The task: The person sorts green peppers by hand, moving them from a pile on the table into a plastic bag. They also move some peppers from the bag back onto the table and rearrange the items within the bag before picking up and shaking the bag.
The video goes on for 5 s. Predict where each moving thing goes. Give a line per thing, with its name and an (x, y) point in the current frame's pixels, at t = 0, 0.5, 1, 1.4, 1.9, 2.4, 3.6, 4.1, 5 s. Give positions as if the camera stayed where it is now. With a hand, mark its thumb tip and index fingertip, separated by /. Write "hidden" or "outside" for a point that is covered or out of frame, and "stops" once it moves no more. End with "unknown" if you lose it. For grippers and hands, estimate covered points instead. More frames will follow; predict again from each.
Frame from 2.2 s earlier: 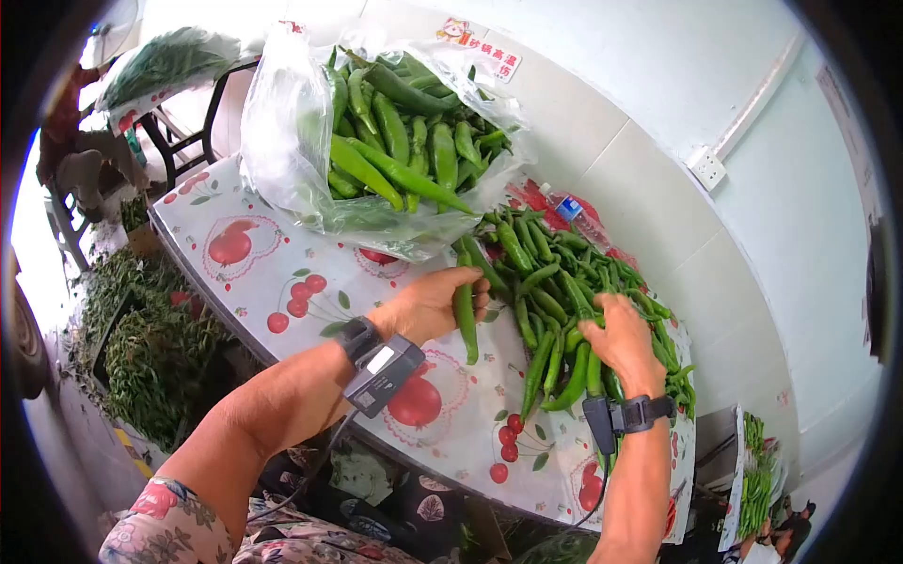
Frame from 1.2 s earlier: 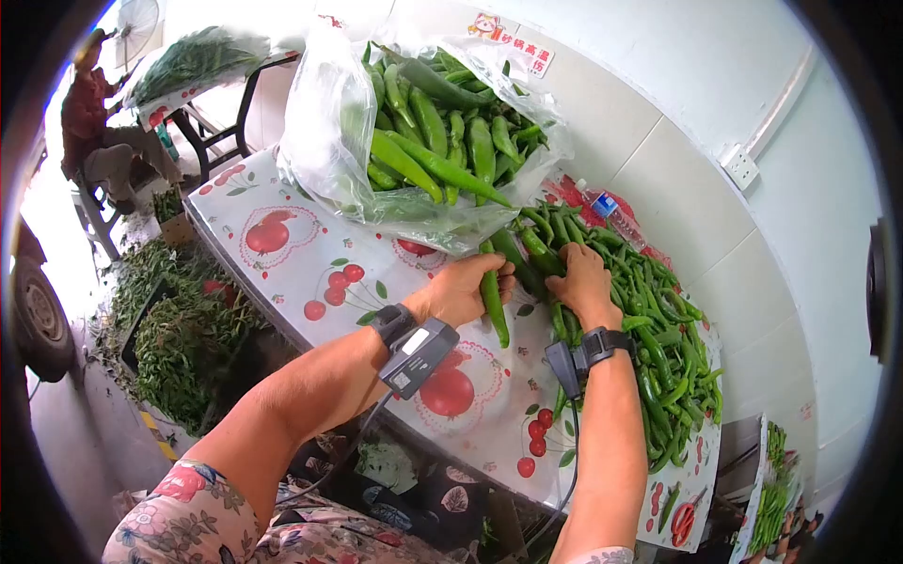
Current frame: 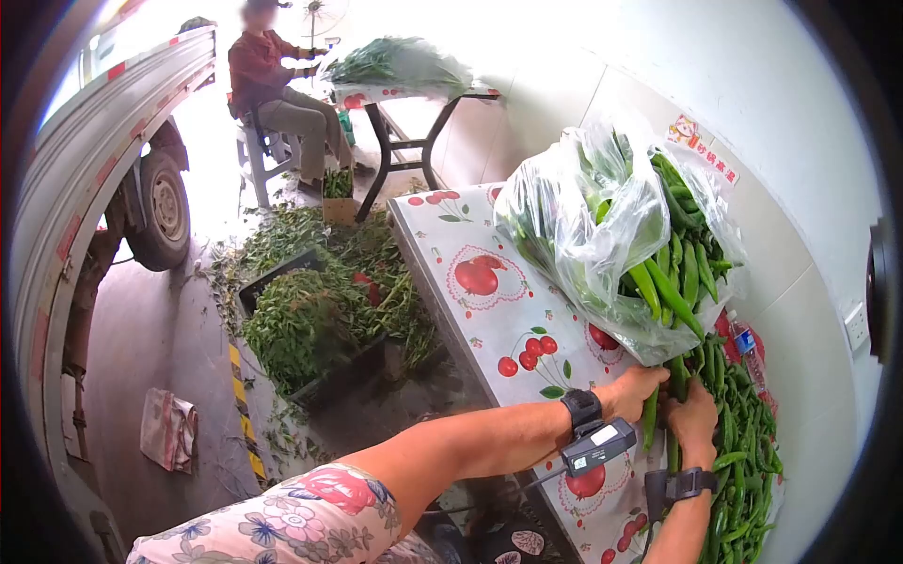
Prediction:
bunch of long green peppers: (650, 413) (654, 412) (663, 414) (668, 413) (665, 405) (667, 417) (677, 423) (675, 420) (679, 430)
pile of loose green peppers: (734, 437) (734, 437) (734, 437) (734, 437) (734, 437) (726, 472) (731, 435) (722, 426) (722, 426)
light green pepper: (679, 378) (681, 393) (689, 406) (701, 396) (690, 393) (693, 411) (703, 420) (700, 418) (705, 428)
long glossy green pepper: hidden hidden hidden hidden hidden hidden (711, 531) (724, 535) (741, 505)
left hand: (668, 371)/(672, 373) (648, 418)/(670, 394) (681, 391)/(687, 401) (684, 399)/(688, 409) (681, 372)/(688, 388) (685, 392)/(687, 409) (695, 401)/(698, 412) (694, 398)/(697, 408) (697, 412)/(700, 418)
right hand: (674, 400)/(689, 382) (671, 423)/(679, 402) (684, 424)/(698, 402) (677, 436)/(693, 418) (749, 509)/(777, 489) (709, 547)/(739, 542) (727, 470)/(746, 453) outside (722, 506)/(730, 505)

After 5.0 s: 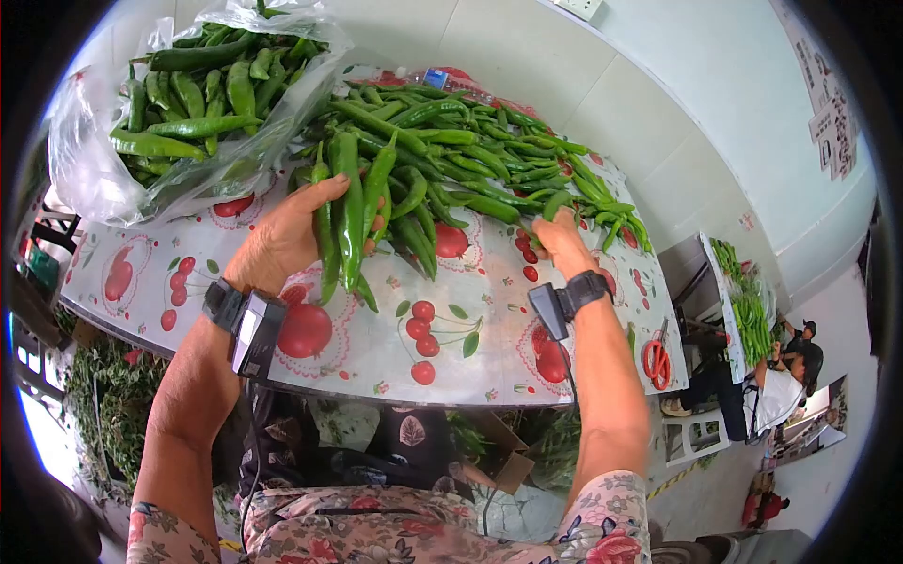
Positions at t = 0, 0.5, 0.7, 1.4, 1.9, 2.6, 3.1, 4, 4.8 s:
bunch of long green peppers: (350, 209) (345, 205) (341, 206) (343, 209) (333, 209) (344, 206) (349, 211) (326, 186) (320, 152)
pile of loose green peppers: (451, 158) (451, 158) (451, 158) (451, 158) (451, 158) (455, 164) (430, 161) (415, 159) (410, 148)
light green pepper: (377, 180) (370, 178) (368, 179) (370, 180) (349, 194) (358, 193) (374, 186) (341, 173) hidden
long glossy green pepper: (556, 206) (481, 145) (491, 206) (491, 206) (491, 206) (491, 206) (491, 206) (491, 206) (433, 221)
left hand: (343, 177)/(371, 176) (333, 171)/(362, 171) (332, 174)/(363, 178) (332, 175)/(362, 180) (311, 177)/(343, 190) (320, 183)/(353, 202) (337, 179)/(361, 179) (327, 168)/(335, 160) (322, 179)/(305, 141)
right hand: (534, 221)/(546, 213) (473, 179)/(488, 158) (531, 223)/(542, 198) (600, 252)/(610, 241) (643, 233)/(663, 234) (590, 202)/(591, 188) (512, 165)/(516, 147) (531, 234)/(545, 214) (369, 192)/(418, 148)

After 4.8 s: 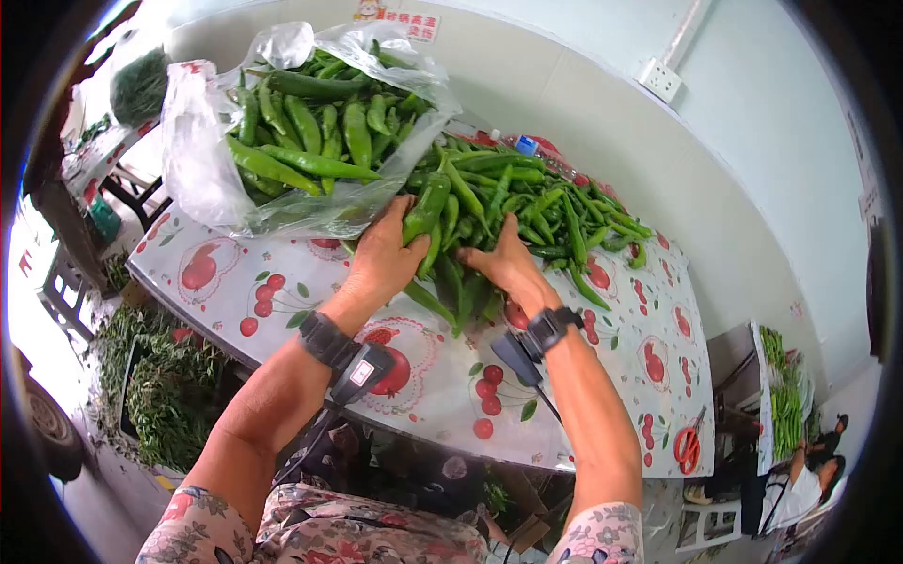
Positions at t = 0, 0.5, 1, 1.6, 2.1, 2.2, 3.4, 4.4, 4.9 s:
bunch of long green peppers: (425, 211) (427, 217) (439, 208) (386, 245) (352, 265) (351, 266) (346, 264) (386, 252) (366, 271)
pile of loose green peppers: (501, 219) (504, 219) (495, 223) (521, 201) (500, 220) (496, 221) (501, 226) (477, 243) (462, 245)
long glossy green pepper: (514, 299) (481, 299) (426, 318) stops
left hand: (424, 238)/(412, 198) (417, 240)/(417, 183) (409, 254)/(432, 211) (368, 290)/(358, 236) (350, 310)/(337, 255) (349, 310)/(337, 255) (346, 305)/(333, 257) (385, 285)/(364, 236) (352, 307)/(334, 268)
right hand: (461, 255)/(509, 220) (487, 262)/(525, 217) (559, 243)/(582, 230) (636, 224)/(637, 214) (608, 204)/(613, 189) (606, 204)/(609, 189) (590, 219)/(592, 203) (544, 189)/(542, 187) (501, 179)/(496, 173)

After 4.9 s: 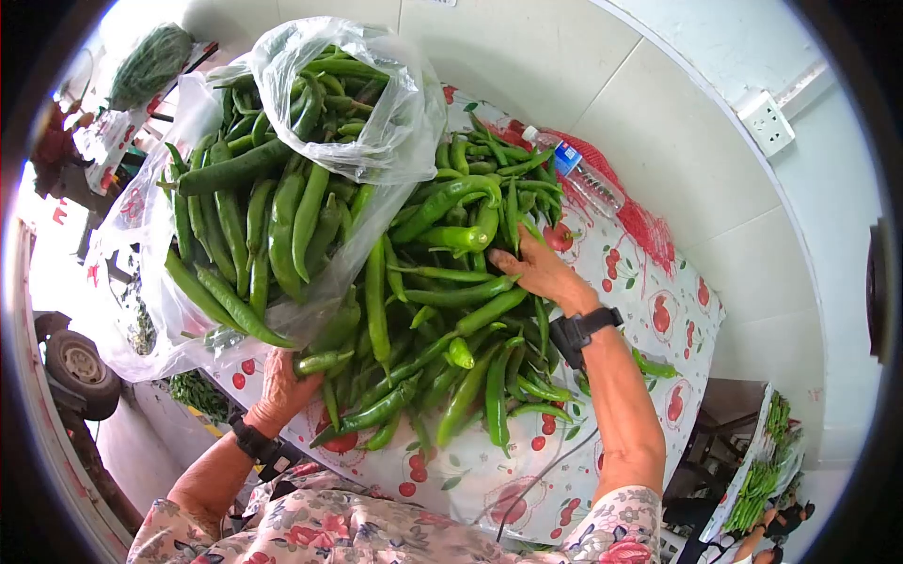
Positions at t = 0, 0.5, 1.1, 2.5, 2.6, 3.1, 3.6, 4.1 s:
bunch of long green peppers: (333, 336) (333, 343) (333, 343) (333, 355) (331, 355) (337, 345) stops
pile of loose green peppers: (444, 299) (458, 299) (454, 299) (458, 296) (460, 297) (461, 301) (452, 338) (451, 348)
left hand: (318, 373)/(302, 337) (320, 374)/(307, 341) (318, 374)/(308, 343) (316, 380)/(309, 356) (320, 385)/(313, 358) (322, 372)/(314, 342) (320, 372)/(312, 341) (324, 374)/(319, 342)
right hand: (487, 259)/(498, 224) (534, 178)/(549, 171) (502, 199)/(527, 168) (546, 157)/(561, 126) (513, 156)/(524, 128) (493, 199)/(501, 179) (520, 277)/(531, 244) (544, 191)/(541, 174)

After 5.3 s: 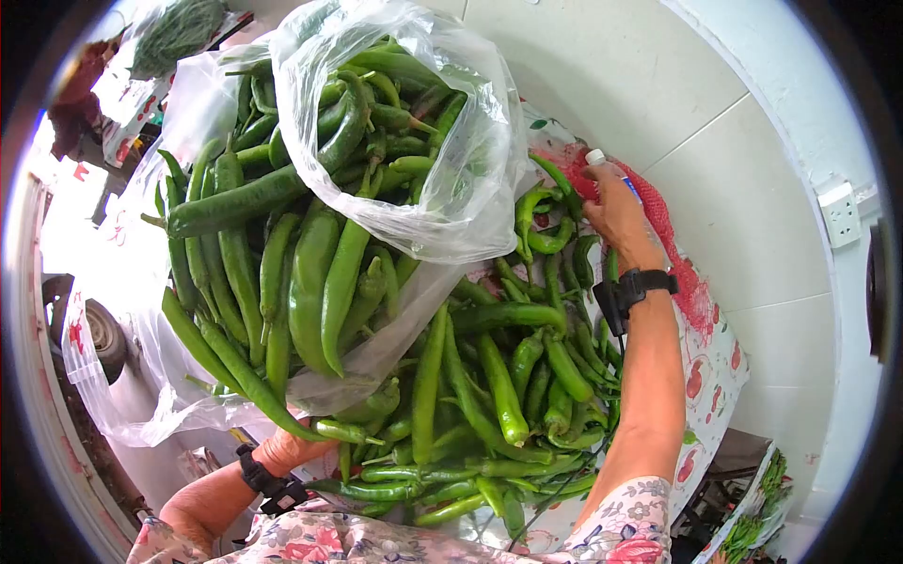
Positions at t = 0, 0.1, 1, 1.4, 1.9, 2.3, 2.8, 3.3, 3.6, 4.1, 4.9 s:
bunch of long green peppers: (361, 409) (360, 409) (362, 409) (360, 407) (362, 408) (363, 405) (366, 387) (358, 386) (355, 386) (353, 371) (337, 361)
pile of loose green peppers: (480, 392) (480, 392) (480, 392) (481, 392) (483, 393) (484, 390) (482, 416) (480, 429) (480, 429) (482, 425) (495, 424)
curved dark green pepper: (559, 180) (552, 175) (600, 192) (561, 276) hidden hidden hidden hidden hidden hidden hidden
handful of small dark green peppers: hidden hidden hidden hidden hidden hidden (622, 306) (625, 304) (617, 292) (614, 397) hidden
left hand: (340, 431)/(342, 408) (341, 430)/(343, 408) (345, 431)/(347, 405) (343, 434)/(339, 405) (347, 430)/(347, 400) (349, 430)/(342, 396) (339, 423)/(328, 386) (337, 418)/(326, 382) (335, 422)/(325, 385) (327, 408)/(318, 372) (324, 402)/(315, 372)
right hand: (593, 196)/(588, 169) (585, 201)/(578, 175) (615, 211)/(621, 177) (571, 215)/(575, 193) (512, 260)/(542, 233) (518, 259)/(539, 241) (568, 373)/(577, 352) (619, 338)/(631, 306) (613, 319)/(608, 285) (624, 405)/(621, 401) (688, 418)/(704, 405)

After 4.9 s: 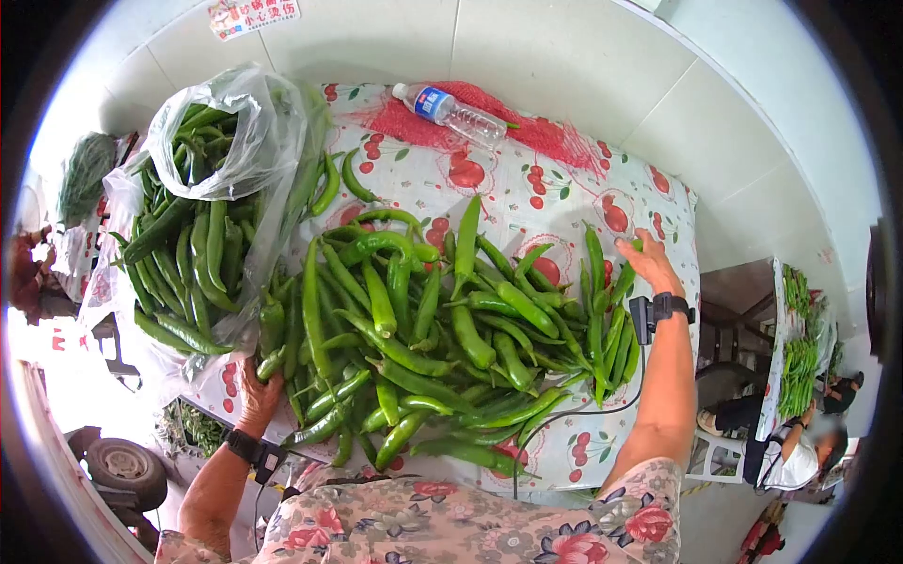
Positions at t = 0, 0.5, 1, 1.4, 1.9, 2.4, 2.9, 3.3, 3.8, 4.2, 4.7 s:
bunch of long green peppers: (274, 334) (284, 333) (291, 336) (291, 336) (291, 339) (303, 342) (295, 337) (292, 330) (280, 323) (278, 320) (279, 314)
pile of loose green peppers: (430, 338) (428, 338) (404, 342) (394, 344) (391, 345) (391, 345) (400, 343) (406, 347) (430, 352) (430, 352) (442, 350)
pair of curved green peppers: (340, 180) (340, 180) (340, 180) (340, 180) (340, 180) (342, 196) (448, 244) (486, 286) hidden hidden hidden
left hand: (276, 372)/(261, 350) (282, 376)/(264, 346) (286, 375)/(266, 344) (286, 375)/(265, 346) (282, 374)/(271, 352) (292, 385)/(280, 358) (286, 373)/(270, 349) (287, 374)/(266, 343) (283, 364)/(259, 335) stops
right hand: (618, 245)/(635, 230) (587, 298)/(580, 274) (507, 231)/(494, 207) (474, 257)/(486, 258) (389, 190)/(383, 174) (358, 189)/(345, 180) (463, 256)/(468, 236) (508, 270)/(506, 248) (658, 380)/(658, 361) (476, 480)/(489, 459) (586, 400)/(595, 386)

